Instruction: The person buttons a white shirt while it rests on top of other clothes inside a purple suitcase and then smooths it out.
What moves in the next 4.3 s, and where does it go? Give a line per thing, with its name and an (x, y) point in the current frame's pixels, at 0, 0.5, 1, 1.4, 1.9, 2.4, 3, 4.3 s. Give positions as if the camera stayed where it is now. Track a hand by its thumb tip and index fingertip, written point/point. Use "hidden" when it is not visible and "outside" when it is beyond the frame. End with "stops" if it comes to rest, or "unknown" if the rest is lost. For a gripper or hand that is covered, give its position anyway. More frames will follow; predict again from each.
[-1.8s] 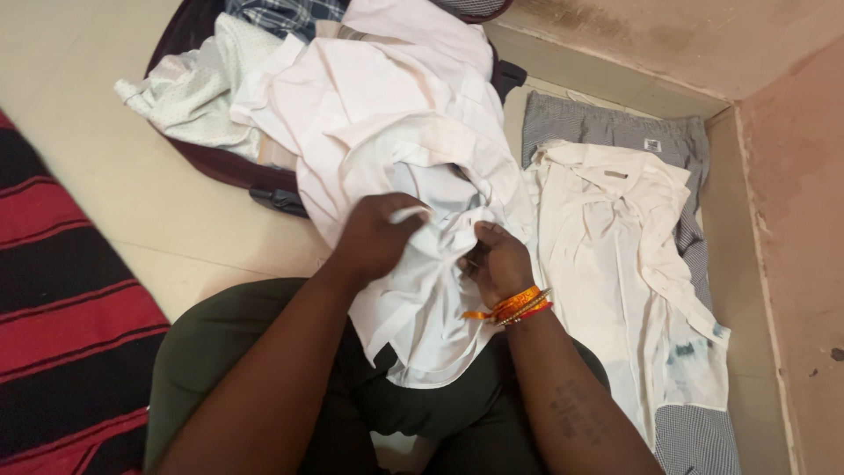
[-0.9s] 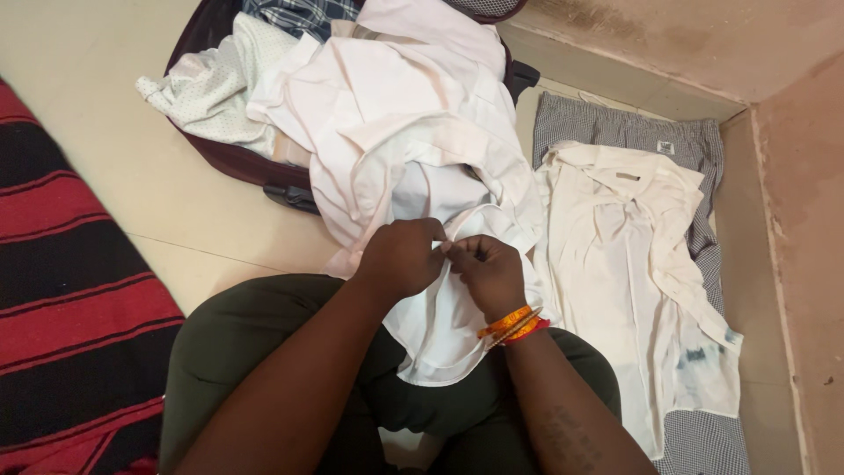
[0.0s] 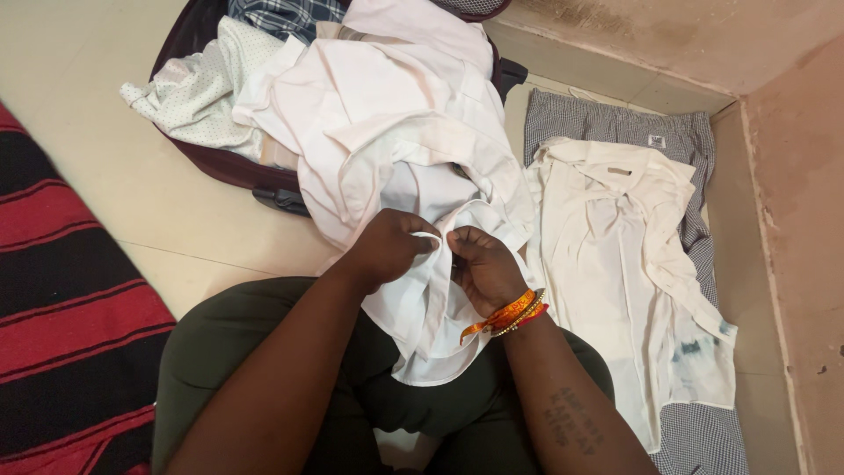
white button-up shirt: (413, 189) (414, 188) (413, 188) (408, 190) (422, 185) (424, 214) (419, 243) (448, 166)
left hand: (435, 246)/(438, 241) (431, 235)/(428, 234) (418, 241)/(413, 241) (412, 240)/(394, 231) (389, 276)/(388, 260) (293, 343)/(299, 306) (287, 462)/(306, 427) (489, 225)/(479, 206)
right hand: (453, 234)/(446, 241) (446, 232)/(440, 237) (497, 217)/(470, 213) (458, 240)/(457, 250) (493, 323)/(499, 265) (621, 298)/(621, 283) (626, 405)/(627, 382) (455, 300)/(455, 289)

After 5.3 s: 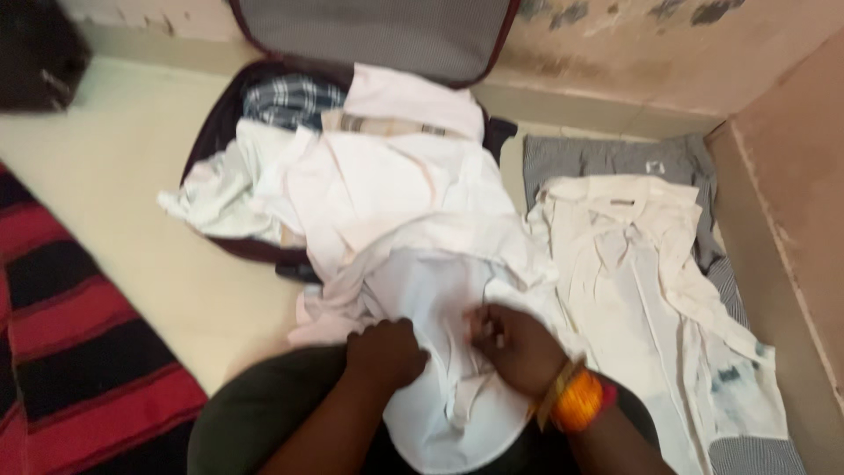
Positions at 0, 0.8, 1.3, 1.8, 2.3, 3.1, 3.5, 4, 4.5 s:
white button-up shirt: (422, 270) (421, 277) (430, 275) (440, 279) (410, 249) (402, 253) stops
left hand: (420, 359)/(401, 333) (366, 256)/(342, 235) (339, 238)/(331, 246) (361, 231)/(351, 224) (437, 263)/(445, 248) (421, 252)/(409, 235) (423, 250)/(417, 246) (431, 263)/(431, 259) (429, 267)/(431, 257)
right hand: (476, 343)/(472, 327) (519, 274)/(557, 256) (544, 261)/(544, 273) (558, 255)/(564, 254) (443, 259)/(452, 241) (453, 253)/(448, 247) (451, 261)/(449, 253) (447, 267)/(445, 255) (448, 273)/(442, 260)

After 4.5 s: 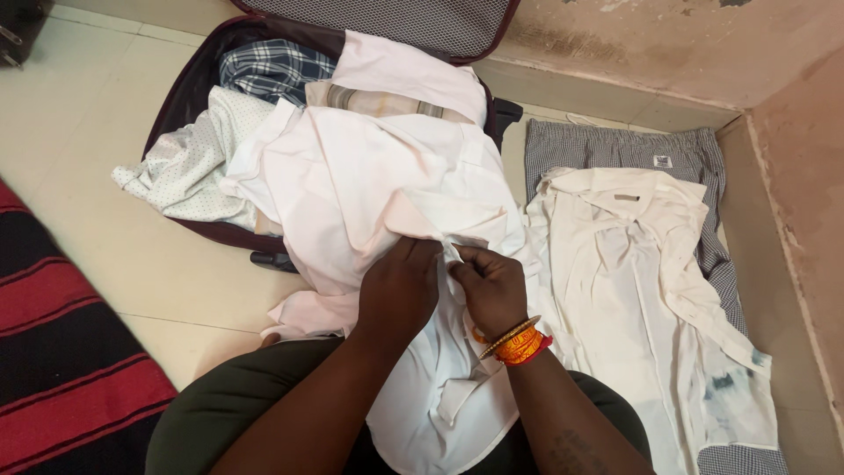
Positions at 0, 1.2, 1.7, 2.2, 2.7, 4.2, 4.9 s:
left hand: (433, 261)/(436, 251) (436, 258)/(438, 252) (436, 262)/(439, 268) (435, 262)/(433, 266) (442, 268)/(440, 252) (428, 260)/(431, 243) (434, 256)/(435, 241)

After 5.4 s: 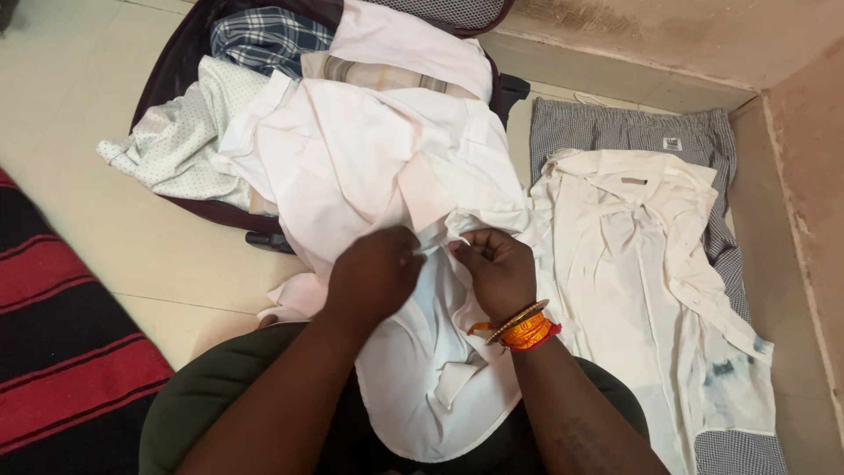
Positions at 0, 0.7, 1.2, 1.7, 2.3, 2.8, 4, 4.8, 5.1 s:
left hand: (420, 256)/(411, 244) (435, 276)/(436, 274) (420, 268)/(417, 252) (428, 266)/(427, 253) (427, 267)/(421, 259) (436, 263)/(428, 258) (427, 263)/(416, 246) (412, 236)/(413, 226) (411, 267)/(395, 241)
right hand: (455, 244)/(454, 245) (448, 255)/(440, 254) (446, 261)/(446, 257) (452, 257)/(448, 259) (450, 256)/(441, 252) (441, 267)/(440, 255) (447, 264)/(439, 255) (439, 248)/(442, 237) (426, 267)/(446, 232)

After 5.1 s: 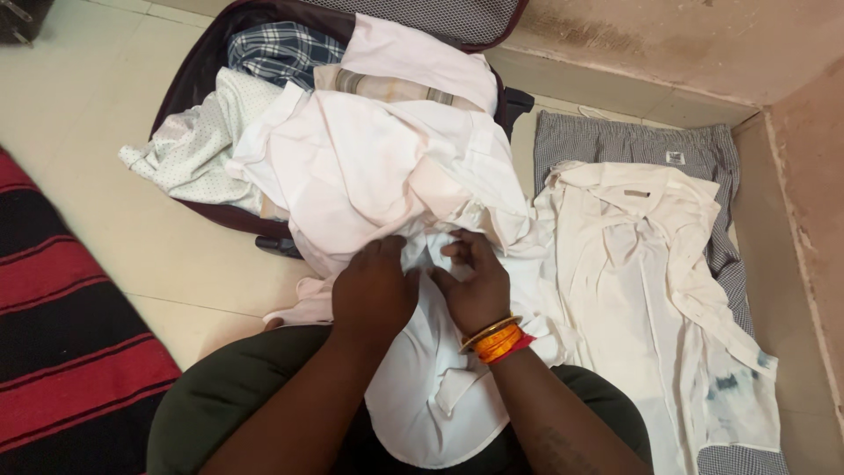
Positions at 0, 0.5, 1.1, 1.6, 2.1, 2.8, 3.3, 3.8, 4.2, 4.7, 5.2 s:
left hand: (417, 272)/(402, 246) (425, 283)/(406, 275) (449, 292)/(442, 283) (440, 290)/(442, 279) (441, 286)/(428, 276) (414, 285)/(411, 265) (409, 294)/(400, 278) (417, 291)/(411, 281) (417, 290)/(414, 275) (420, 296)/(416, 279) (380, 241)/(373, 211)
right hand: (432, 272)/(452, 238) (442, 261)/(451, 244) (453, 262)/(458, 247) (457, 263)/(461, 245) (454, 264)/(457, 244) (438, 278)/(444, 264) (438, 291)/(441, 272) (435, 295)/(429, 272) (429, 295)/(433, 273) (439, 290)/(439, 272) (509, 260)/(522, 230)

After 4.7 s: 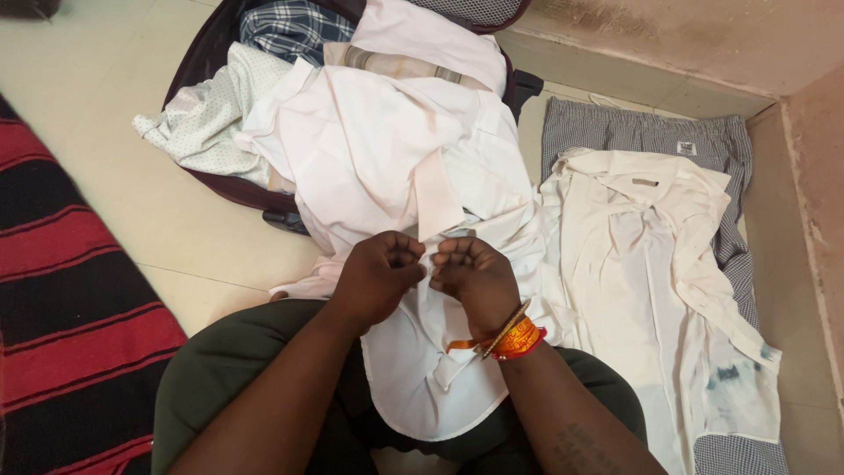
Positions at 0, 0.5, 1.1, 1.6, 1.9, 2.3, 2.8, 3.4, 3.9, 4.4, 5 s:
white button-up shirt: (414, 230) (420, 237) (425, 231) (354, 328) (436, 236) (428, 171) (414, 167) (412, 165) (406, 164) (409, 171) (394, 180)
left hand: (422, 271)/(419, 255) (385, 216)/(380, 186) (311, 182)/(314, 165) (212, 290)/(186, 271) outside (346, 103)/(331, 110) (355, 279)/(332, 275) (321, 212)/(320, 227) (369, 262)/(333, 250) (299, 220)/(293, 188) (371, 381)/(359, 312)
right hand: (441, 267)/(442, 249) (510, 243)/(525, 214) (496, 234)/(500, 212) (645, 383)/(627, 342) (765, 112)/(755, 104) (523, 126)/(521, 113) (431, 346)/(456, 310) (501, 288)/(485, 275) (508, 281)/(482, 260) (508, 266)/(489, 249) (476, 330)/(474, 333)

